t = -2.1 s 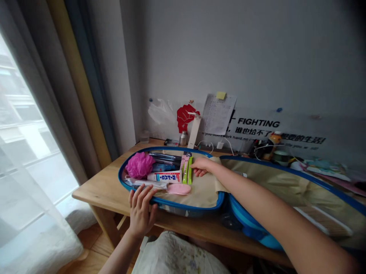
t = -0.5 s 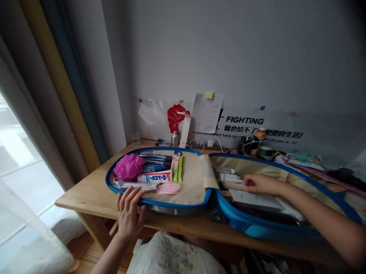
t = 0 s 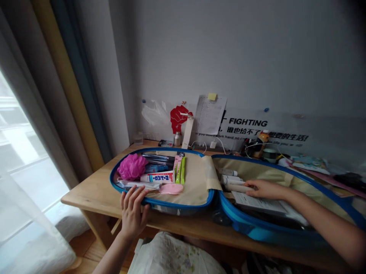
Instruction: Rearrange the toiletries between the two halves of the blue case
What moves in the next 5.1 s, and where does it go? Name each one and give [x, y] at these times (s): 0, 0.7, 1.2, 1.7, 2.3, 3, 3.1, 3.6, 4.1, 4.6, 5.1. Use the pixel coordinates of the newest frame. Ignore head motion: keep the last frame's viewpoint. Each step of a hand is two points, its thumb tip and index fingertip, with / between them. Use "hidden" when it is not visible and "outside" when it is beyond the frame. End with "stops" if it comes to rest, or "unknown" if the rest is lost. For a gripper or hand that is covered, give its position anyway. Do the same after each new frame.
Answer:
pale pink cosmetic tube: [239, 188] [201, 156] [156, 161] stops
small clear gray case: hidden hidden hidden hidden hidden [227, 161] [224, 151] [161, 152] [154, 157] stops
right hand: [247, 193]/[245, 192] [206, 160]/[206, 160] [161, 163]/[165, 161] [184, 144]/[187, 147] [232, 174]/[230, 172] [230, 166]/[229, 164] [226, 156]/[225, 155] [161, 152]/[163, 150] [156, 157]/[158, 156] [192, 148]/[193, 151] [231, 187]/[229, 184]

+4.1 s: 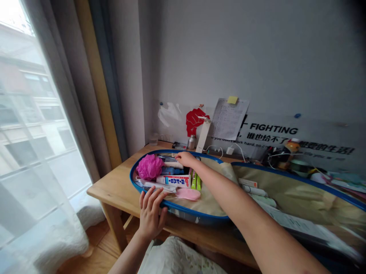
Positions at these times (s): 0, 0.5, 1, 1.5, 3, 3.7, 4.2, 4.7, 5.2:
white tube with silver band: [255, 191] [255, 191] [255, 191] [254, 190] [166, 183] stops
slim white tube: [251, 199] [251, 199] [251, 199] [251, 199] hidden [250, 200] [251, 171] [182, 185] [189, 188]
right hand: [172, 160]/[174, 159] [212, 153]/[212, 157] [254, 201]/[252, 197] [258, 197]/[255, 192] [196, 165]/[190, 162] [255, 203]/[250, 200] [247, 173]/[241, 171] [181, 189]/[180, 183] [192, 175]/[191, 172]

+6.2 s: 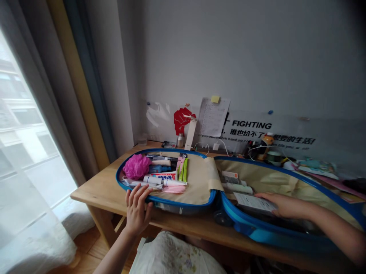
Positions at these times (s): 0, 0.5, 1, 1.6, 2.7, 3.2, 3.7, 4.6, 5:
long white carton: [256, 202] [257, 197] [202, 145] [161, 151] stops
long black case: [272, 218] [272, 218] [272, 218] [272, 218] [272, 218] [265, 201] [257, 182] [150, 183] [157, 189]
left hand: [148, 201]/[151, 188] [149, 200]/[151, 189] [149, 201]/[151, 188] [148, 201]/[151, 189] [149, 201]/[151, 188] [149, 200]/[152, 188] [149, 200]/[151, 188] [151, 193]/[153, 177] [157, 184]/[162, 175]
right hand: [276, 214]/[252, 196] [280, 208]/[258, 195] [209, 150]/[208, 142] [166, 154]/[166, 148] [209, 161]/[206, 159] unknown

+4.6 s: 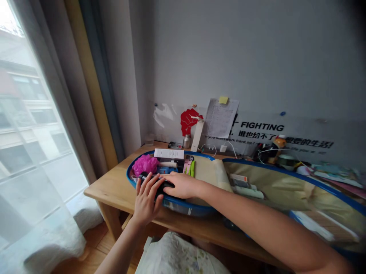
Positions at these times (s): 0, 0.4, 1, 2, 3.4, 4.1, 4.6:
long black case: [161, 183] [167, 190] stops
white bottle with green label: [249, 193] [249, 193] [249, 193] hidden [170, 176] stops
clear bottle with white cap: hidden hidden hidden hidden [249, 189] [249, 189] [218, 180]
left hand: [160, 193]/[163, 178] [166, 185]/[171, 176] [165, 187]/[168, 179] stops
right hand: [163, 189]/[159, 180] [172, 188]/[169, 180] [249, 190]/[252, 188] unknown

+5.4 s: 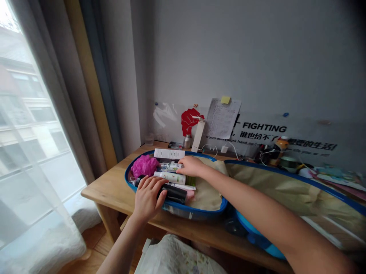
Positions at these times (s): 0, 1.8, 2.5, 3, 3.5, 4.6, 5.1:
small pink and white box: hidden [241, 178] [198, 173] [186, 171] [187, 170] stops
right hand: [175, 172]/[177, 168] [245, 179]/[247, 178] [201, 166]/[197, 167] [189, 167]/[186, 162] [191, 179]/[187, 171] [231, 165]/[236, 167] unknown

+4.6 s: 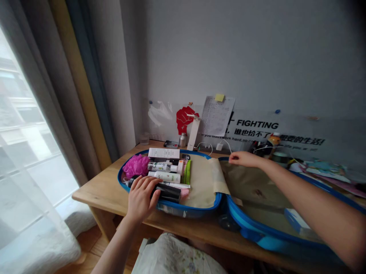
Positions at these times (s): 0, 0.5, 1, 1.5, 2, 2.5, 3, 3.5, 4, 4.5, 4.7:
small brown hair clip: [259, 193] [256, 190] [253, 187] [201, 167] [186, 174] [188, 169] [189, 168] [187, 173] [186, 170] [188, 162] [186, 165]

